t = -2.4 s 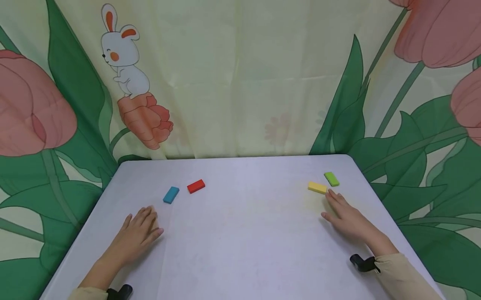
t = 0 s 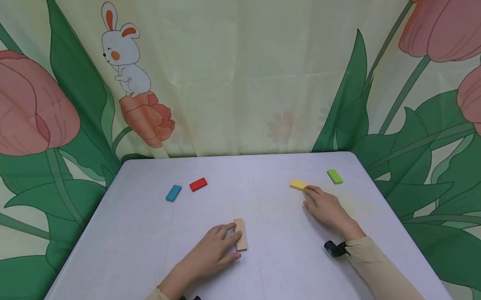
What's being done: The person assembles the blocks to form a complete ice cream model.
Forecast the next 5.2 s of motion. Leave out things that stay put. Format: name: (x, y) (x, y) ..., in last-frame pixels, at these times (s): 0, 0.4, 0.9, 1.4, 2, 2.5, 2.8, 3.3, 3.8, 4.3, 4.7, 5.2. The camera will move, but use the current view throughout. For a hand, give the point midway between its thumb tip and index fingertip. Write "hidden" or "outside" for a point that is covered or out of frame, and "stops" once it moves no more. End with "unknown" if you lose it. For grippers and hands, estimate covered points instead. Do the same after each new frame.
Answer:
long plain wooden block: (235, 232) (249, 234) (255, 234) (255, 234) (259, 235) stops
yellow block: (299, 185) (289, 186) (275, 189) (262, 196) (256, 201) (255, 202) (255, 202) (254, 203) (254, 207) (256, 212) stops
right hand: (307, 196) (298, 197) (286, 200) (276, 206) (271, 211) (271, 201) (273, 199) (272, 201) (272, 206) (273, 210) stops

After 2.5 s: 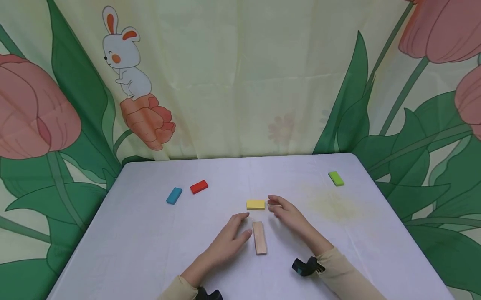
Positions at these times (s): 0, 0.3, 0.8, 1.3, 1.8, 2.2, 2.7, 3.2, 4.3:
yellow block: (256, 204) (256, 204) (255, 205) (255, 210) (257, 215) stops
left hand: (253, 223) (247, 206) (247, 205) (247, 210) (250, 216) (250, 219) (256, 227) (265, 242) (263, 242)
right hand: (272, 203) (274, 201) (273, 204) (273, 208) (274, 212) (275, 216) (276, 216) (288, 206) (340, 176)

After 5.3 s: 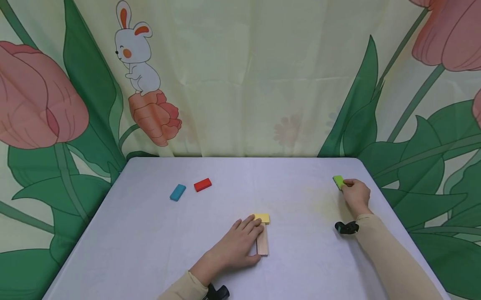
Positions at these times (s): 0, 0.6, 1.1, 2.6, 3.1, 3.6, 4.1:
green block: (340, 182) (331, 183) (321, 184) (284, 193) (276, 194) (268, 196) (262, 199)
right hand: (349, 185) (339, 186) (329, 186) (292, 193) (284, 195) (275, 197) (269, 200)

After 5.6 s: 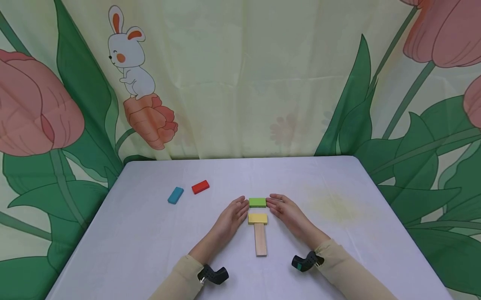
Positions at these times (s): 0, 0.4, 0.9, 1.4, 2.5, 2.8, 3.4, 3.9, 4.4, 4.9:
left hand: (245, 200) (244, 203) (246, 208) (247, 211) (241, 211) (228, 207) (210, 204) (199, 200) (200, 194) (201, 196)
right hand: (275, 199) (274, 202) (275, 206) (276, 209) (269, 212) (261, 232) (260, 233) stops

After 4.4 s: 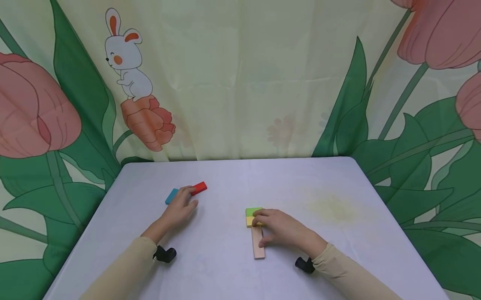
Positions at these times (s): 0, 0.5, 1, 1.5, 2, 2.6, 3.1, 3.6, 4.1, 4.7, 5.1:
red block: (198, 188) (198, 188) (202, 188) (206, 187) (213, 187) (223, 187) (229, 189) (236, 191) (243, 195) (252, 199) (252, 200)
left hand: (198, 195) (198, 197) (201, 197) (207, 197) (213, 197) (224, 198) (229, 199) (236, 202) (244, 206) (252, 210) (247, 205)
right hand: (259, 237) (259, 237) (259, 236) (259, 237) (259, 237) (259, 237) (259, 237) (258, 237) (258, 237) (258, 237) (255, 219)

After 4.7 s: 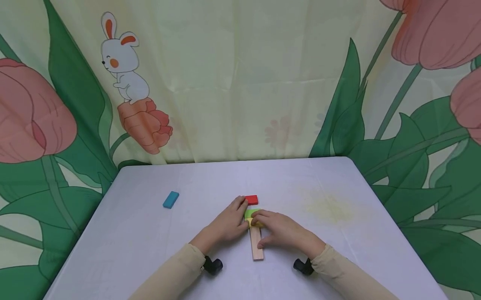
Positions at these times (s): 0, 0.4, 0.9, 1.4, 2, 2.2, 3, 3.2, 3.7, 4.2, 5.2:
left hand: (250, 211) (246, 206) (241, 202) (243, 205) (244, 210) (244, 211) (229, 219) (225, 221) (195, 212) (176, 208) (174, 205)
right hand: (257, 237) (254, 220) (267, 195) (266, 197) (267, 201) (267, 202) (260, 236) stops

